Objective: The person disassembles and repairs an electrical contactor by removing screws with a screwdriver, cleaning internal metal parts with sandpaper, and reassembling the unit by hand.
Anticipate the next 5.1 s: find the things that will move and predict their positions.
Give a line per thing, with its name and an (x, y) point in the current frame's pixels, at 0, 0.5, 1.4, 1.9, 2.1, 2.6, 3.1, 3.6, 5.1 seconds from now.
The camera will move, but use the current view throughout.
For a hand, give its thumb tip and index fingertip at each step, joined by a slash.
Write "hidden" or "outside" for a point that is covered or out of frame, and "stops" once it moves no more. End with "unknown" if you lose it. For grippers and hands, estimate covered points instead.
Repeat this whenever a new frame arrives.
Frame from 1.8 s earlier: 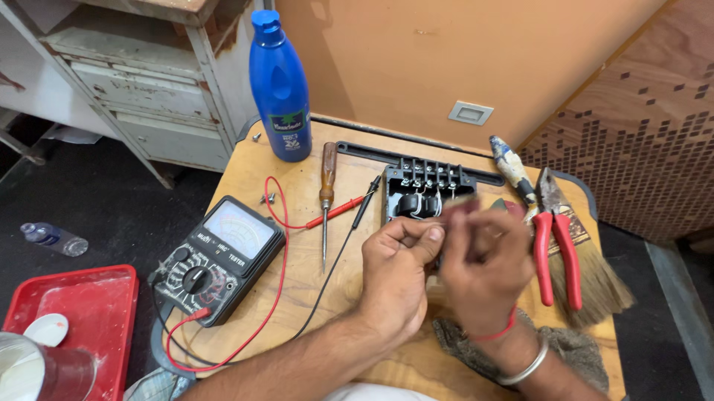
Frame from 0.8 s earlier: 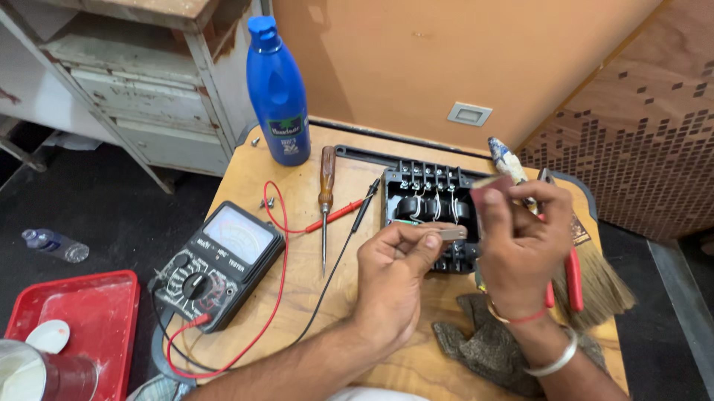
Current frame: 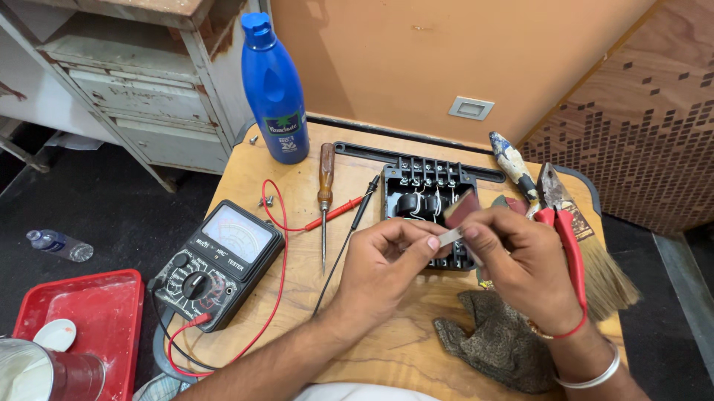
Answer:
small flat metal contact strip: (448, 237) (437, 242) (437, 235) (439, 236) (434, 237) hidden hidden hidden (430, 228)
folded reddish-brown sandpaper: (463, 212) (460, 228) (467, 223) (467, 220) (460, 229) (454, 229) (453, 228) (455, 230) (496, 209)
left hand: (434, 241)/(439, 248) (434, 247)/(437, 247) (427, 240)/(433, 241) (429, 241)/(435, 240) (428, 242)/(432, 246) (421, 245)/(427, 248) (423, 239)/(429, 240) (425, 242)/(431, 246) (414, 237)/(420, 239)
right hand: (473, 226)/(464, 230) (452, 231)/(457, 204) (449, 229)/(449, 210) (449, 227)/(444, 209) (449, 227)/(445, 209) (443, 221)/(440, 203) (445, 226)/(440, 207) (445, 234)/(441, 215) (493, 215)/(517, 168)

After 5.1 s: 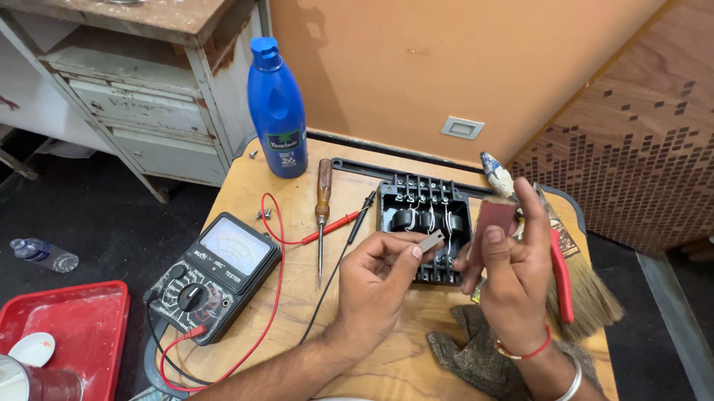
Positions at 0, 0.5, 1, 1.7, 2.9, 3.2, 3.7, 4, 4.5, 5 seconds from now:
small flat metal contact strip: (430, 242) (431, 250) (426, 253) (427, 253) (432, 254) (440, 258) (428, 254) (424, 253) (422, 258) (428, 258)
folded reddish-brown sandpaper: (493, 225) (455, 249) (444, 261) (449, 260) (460, 252) (453, 253) (481, 238) (469, 251) (441, 254) (445, 263)
left hand: (414, 250)/(420, 252) (424, 258)/(429, 254) (424, 259)/(422, 259) (420, 258)/(418, 259) (437, 278)/(430, 277) (435, 275)/(431, 278) (423, 266)/(417, 276) (416, 264)/(411, 274) (419, 264)/(417, 268) (426, 264)/(425, 265)
right hand: (490, 231)/(513, 187) (450, 250)/(453, 224) (437, 252)/(435, 247) (437, 255)/(432, 255) (439, 249)/(439, 266) (465, 224)/(448, 254) (468, 259)/(455, 246) (468, 255)/(488, 241) (448, 287)/(433, 251) (440, 266)/(441, 234)

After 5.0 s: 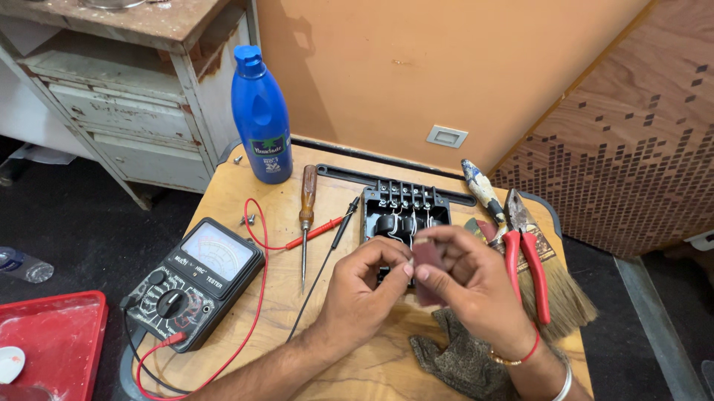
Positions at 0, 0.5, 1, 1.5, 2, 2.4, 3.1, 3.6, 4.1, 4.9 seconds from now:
small flat metal contact strip: (411, 263) (420, 269) (413, 264) (422, 262) (420, 254) (410, 256) (421, 273) (418, 264) stops
folded reddish-brown sandpaper: (427, 267) (437, 264) (431, 264) (439, 262) (435, 272) (434, 260) (434, 258) (432, 245) stops
left hand: (408, 269)/(408, 269) (413, 276)/(413, 279) (411, 272)/(407, 279) (409, 263)/(417, 272) (405, 267)/(408, 271) (404, 261)/(401, 275) (414, 282)/(419, 288) (409, 272)/(409, 284) (408, 270)/(408, 283) (409, 269)/(412, 277)
right hand: (422, 270)/(424, 239) (433, 254)/(426, 268) (423, 257)/(420, 266) (437, 246)/(428, 265) (439, 250)/(424, 253) (429, 260)/(435, 214) (432, 252)/(445, 250) (427, 242)/(440, 245) stops

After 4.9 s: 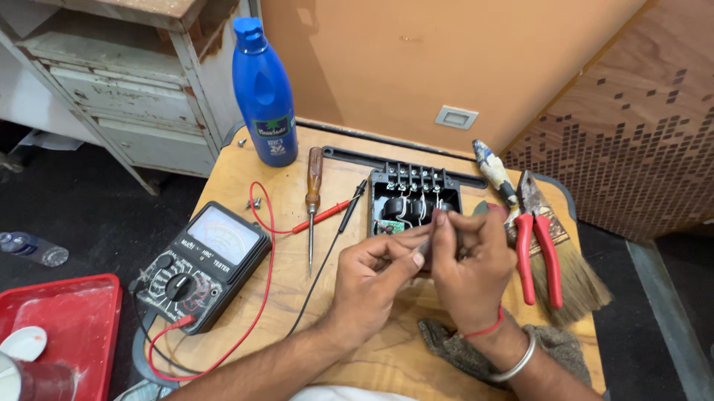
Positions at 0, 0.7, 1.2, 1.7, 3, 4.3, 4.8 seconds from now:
folded reddish-brown sandpaper: (438, 234) (475, 225) (440, 246) (434, 259) (442, 254) stops
right hand: (435, 225)/(448, 232) (487, 207)/(502, 203) (440, 237)/(447, 216) (430, 243)/(432, 222) (438, 243)/(444, 220) stops

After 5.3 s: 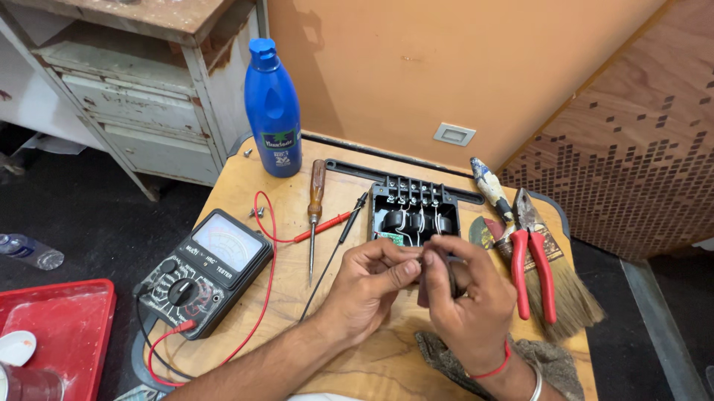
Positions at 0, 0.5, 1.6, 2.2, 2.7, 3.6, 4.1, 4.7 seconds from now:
small flat metal contact strip: (419, 261) (425, 267) (420, 269) hidden hidden (419, 260) (417, 255) (440, 270)
folded reddish-brown sandpaper: (431, 273) (440, 266) (429, 273) (420, 287) (418, 287) (433, 257) (439, 241) (464, 294)
left hand: (408, 269)/(408, 264) (414, 273)/(415, 266) (413, 273)/(410, 265) (410, 274)/(407, 267) (409, 273)/(406, 266) (406, 265)/(410, 264) (405, 262)/(406, 260) (409, 279)/(428, 270)
right hand: (435, 253)/(441, 234) (437, 249)/(445, 234) (431, 249)/(439, 237) (431, 251)/(437, 242) (428, 247)/(435, 237) (428, 242)/(437, 233) (438, 224)/(446, 220) (461, 263)/(443, 274)

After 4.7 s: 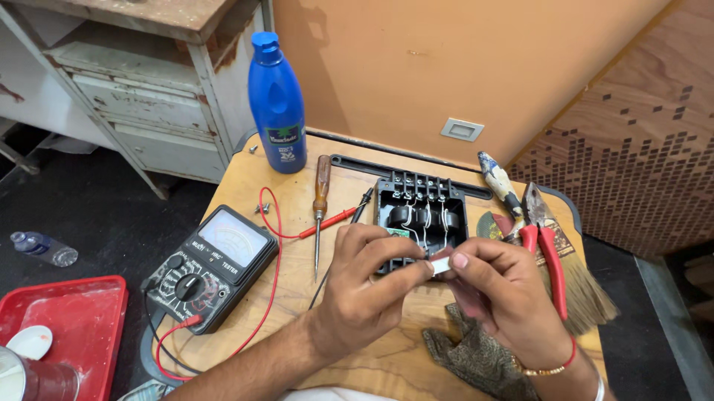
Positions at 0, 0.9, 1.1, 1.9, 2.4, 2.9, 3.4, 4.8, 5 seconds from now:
small flat metal contact strip: (441, 265) hidden hidden (427, 254) (439, 253) (425, 252) (427, 254) (425, 254) (438, 257)
folded reddish-brown sandpaper: (466, 290) (430, 259) (419, 280) (465, 241) (454, 258) (443, 244) (445, 240) (444, 238) (464, 228)
left hand: (409, 275)/(428, 265) (409, 253)/(410, 264) (404, 254)/(410, 264) (414, 253)/(419, 264) (426, 262)/(432, 259) (420, 261)/(429, 254) (420, 260)/(431, 256) (417, 264)/(426, 260) (428, 266)/(437, 267)
right hand: (463, 258)/(445, 270) (437, 248)/(442, 223) (428, 252)/(429, 232) (475, 223)/(460, 218) (461, 238)/(446, 240) (436, 239)/(435, 225) (440, 238)/(438, 221) (435, 232)/(436, 216) (456, 218)/(457, 200)

